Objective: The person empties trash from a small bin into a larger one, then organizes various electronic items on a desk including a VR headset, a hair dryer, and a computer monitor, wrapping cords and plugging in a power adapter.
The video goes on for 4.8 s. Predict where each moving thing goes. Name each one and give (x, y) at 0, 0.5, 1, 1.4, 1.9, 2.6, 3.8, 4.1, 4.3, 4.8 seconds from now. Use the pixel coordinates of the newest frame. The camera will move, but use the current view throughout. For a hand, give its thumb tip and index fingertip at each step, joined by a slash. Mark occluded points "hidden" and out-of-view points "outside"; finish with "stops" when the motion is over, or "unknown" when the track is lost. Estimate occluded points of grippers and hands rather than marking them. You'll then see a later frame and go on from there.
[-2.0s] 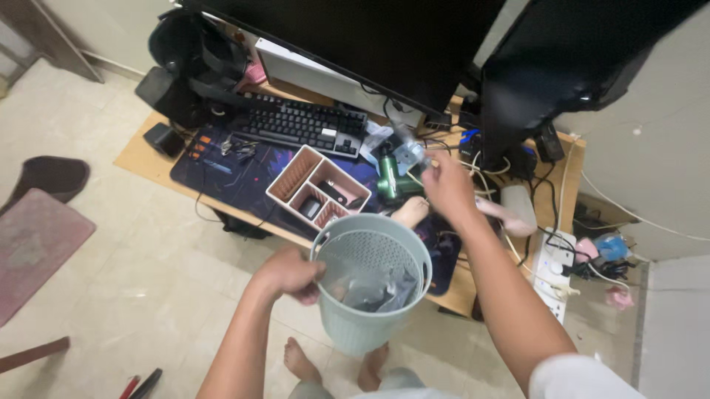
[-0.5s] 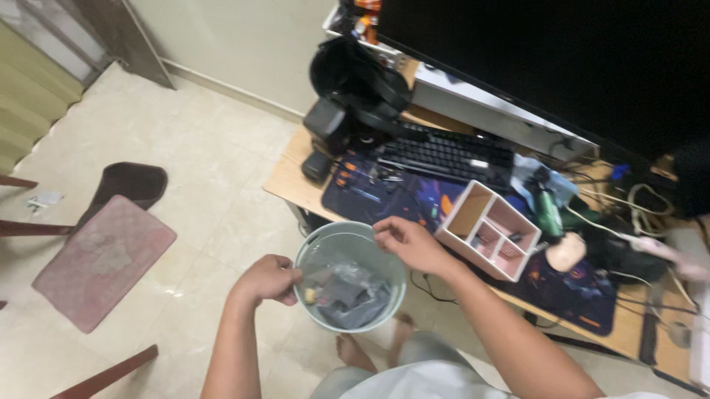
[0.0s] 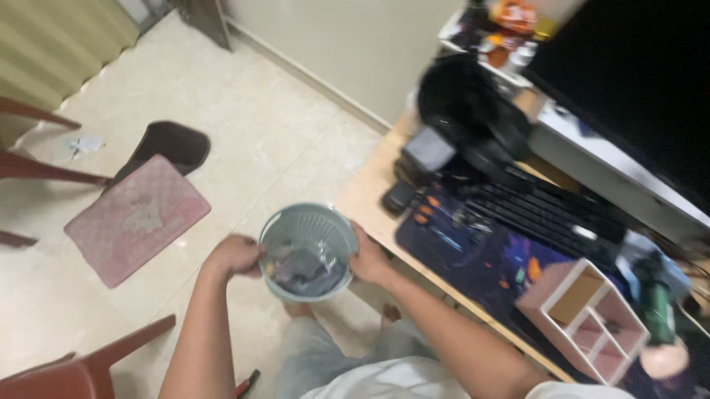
pale green waste basket: (307, 253) (287, 141) (305, 175) (306, 188) stops
black helmet: (472, 111) (472, 111) (472, 111) (472, 111) (472, 111) (468, 120) (501, 148) (481, 158) (472, 156) (446, 136)
left hand: (266, 248)/(265, 257) (271, 161)/(259, 155) (290, 191)/(292, 184) (287, 196)/(282, 193) (341, 116)/(343, 120) (423, 96)/(425, 94) (433, 86)/(439, 80) (429, 114)/(430, 122) (419, 109)/(421, 116) (379, 102)/(386, 110)
right hand: (352, 252)/(351, 214) (319, 179)/(333, 168) (319, 210)/(332, 208) (316, 218)/(328, 229) (351, 132)/(317, 128) (497, 154)/(499, 154) (569, 230)/(628, 218) (480, 220)/(553, 166) (469, 262)/(507, 196) (578, 164)/(579, 123)

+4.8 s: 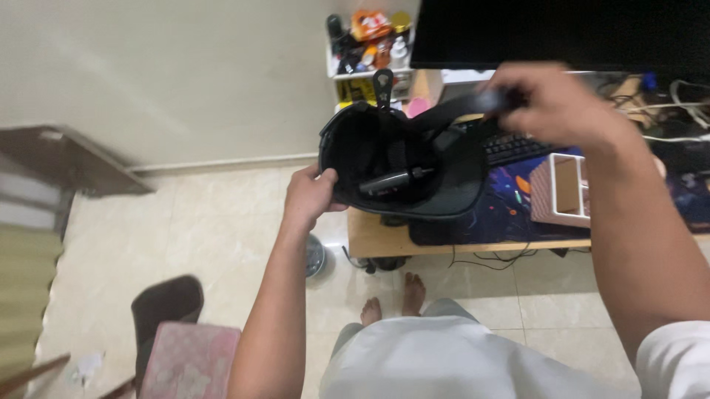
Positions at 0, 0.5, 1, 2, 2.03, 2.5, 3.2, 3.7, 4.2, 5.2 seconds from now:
black helmet: (399, 164) (424, 178) (656, 253) outside outside outside hidden hidden hidden hidden
pink desk organizer: (560, 190) (560, 190) (560, 190) (560, 190) (560, 190) (560, 190) (560, 190) (550, 194) (568, 190) (541, 190)
left hand: (332, 171)/(338, 170) (349, 184)/(357, 185) (561, 197)/(559, 200) outside outside outside (628, 217)/(610, 217) (517, 195)/(506, 192) (541, 150)/(536, 137) outside/(702, 149)
right hand: (498, 125)/(478, 100) (456, 165)/(442, 121) outside/(704, 255) outside outside outside outside (572, 215)/(574, 213) (599, 223)/(591, 230) outside

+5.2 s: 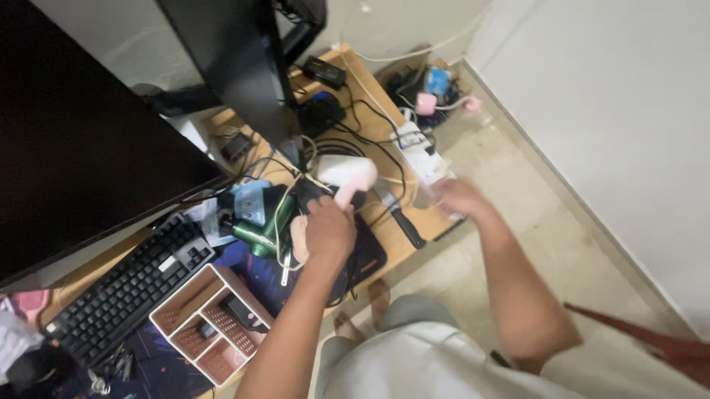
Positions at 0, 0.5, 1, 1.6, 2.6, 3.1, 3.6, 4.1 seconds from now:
pink and white hair dryer: (349, 175) (378, 198) (400, 181) (537, 138) (520, 216) (495, 91) (471, 91) (584, 61)
left hand: (351, 209)/(330, 208) (381, 237)/(360, 241) (407, 226)/(384, 224) (547, 272)/(508, 221) (514, 155)/(476, 172) (428, 120)/(415, 130) (477, 177)/(471, 177) (483, 233)/(482, 245)
right hand: (433, 189)/(437, 188) (437, 169)/(443, 161) (443, 227)/(444, 213) (522, 166)/(491, 170) (542, 245)/(549, 221) (512, 114)/(494, 132) (485, 114)/(466, 134) (651, 69)/(575, 124)

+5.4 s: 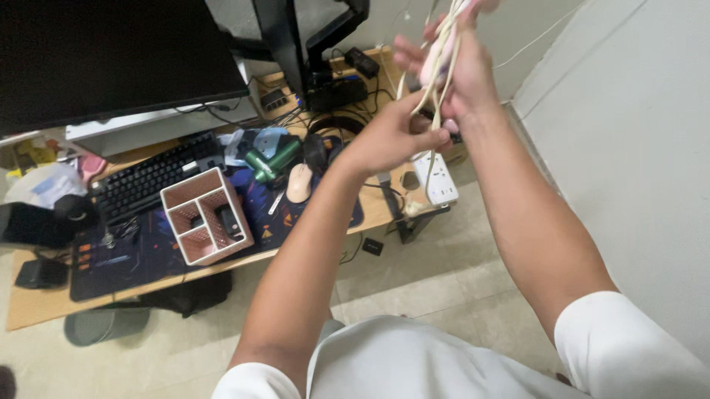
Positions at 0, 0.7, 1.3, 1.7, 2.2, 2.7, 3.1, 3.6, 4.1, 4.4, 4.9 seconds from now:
pink and white hair dryer: (453, 31) (442, 90) (444, 117) (434, 109) (454, 72) (415, 132) (415, 137) hidden hidden hidden hidden
black and blue electronic device: (336, 92) (336, 92) (336, 92) (336, 92) (336, 92) (336, 92) (336, 92) (325, 90) (341, 95) (380, 65) (439, 118)
pink power adapter with cord: (456, 121) (456, 121) (456, 121) (456, 121) (456, 115) (456, 110) (456, 106) (456, 100) (456, 93) hidden hidden
left hand: (446, 135)/(448, 106) (380, 130)/(367, 141) (406, 112)/(405, 122) (450, 93)/(426, 123) (466, 60)/(435, 80) (456, 106)/(442, 116) (490, 80)/(482, 88) (346, 96)/(345, 98) (353, 108)/(357, 118) (386, 94)/(383, 99) (425, 98)/(415, 103)
right hand: (477, 8)/(440, 24) (515, 107)/(461, 127) (436, 160)/(454, 130) (440, 147)/(446, 123) (457, 102)/(471, 81) (421, 150)/(426, 140) (423, 146)/(425, 138) (345, 104)/(339, 78) (353, 94)/(359, 87) (408, 62)/(406, 69) (456, 120)/(455, 122)

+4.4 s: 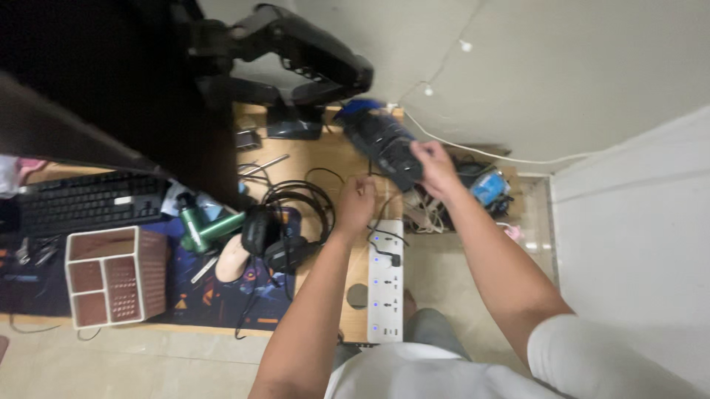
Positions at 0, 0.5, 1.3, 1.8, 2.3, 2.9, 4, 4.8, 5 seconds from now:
black and blue electronic device: (379, 142) (447, 195) (437, 196) (437, 196) hidden hidden hidden hidden hidden
black over-ear headphones: (284, 231) (284, 231) (284, 231) (305, 228) (244, 277) (174, 347) (163, 354) (134, 357) (108, 340)
left hand: (372, 183)/(370, 183) (424, 190)/(413, 188) (385, 218)/(380, 214) (281, 226)/(255, 219) (223, 266)/(178, 259) outside/(117, 378) (107, 353)/(92, 307) (129, 334)/(120, 318) (193, 397)/(207, 377)
right hand: (417, 144)/(415, 147) (467, 201)/(467, 201) (463, 201)/(461, 200) (336, 246)/(344, 238) (289, 324)/(309, 286) (243, 363)/(218, 362) (167, 336)/(193, 290) (175, 330)/(173, 372) (155, 352)/(134, 324)

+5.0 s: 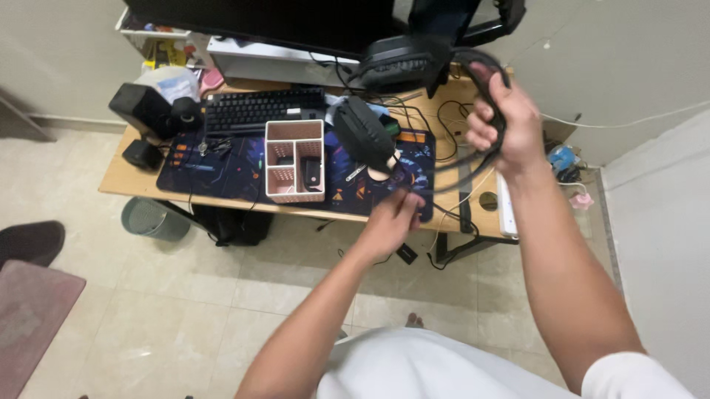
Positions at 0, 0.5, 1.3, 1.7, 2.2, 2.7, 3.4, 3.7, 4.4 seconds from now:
black over-ear headphones: (413, 111) (451, 200) (440, 102) (447, 100) (444, 140) (443, 192) (471, 84) (455, 120) (448, 149)
left hand: (419, 202)/(418, 198) (385, 146)/(376, 152) (408, 189)/(403, 181) (434, 203)/(434, 197) (427, 187)/(426, 182) (426, 196)/(398, 159) (409, 196)/(402, 201) (404, 176)/(400, 171) (437, 158)/(439, 142)
right hand: (500, 77)/(473, 70) (461, 165)/(440, 142) (526, 97)/(511, 100) (510, 117)/(511, 129) (498, 112)/(490, 94) (471, 151)/(450, 144) (557, 61)/(535, 53) (501, 91)/(495, 78) (519, 95)/(498, 84)

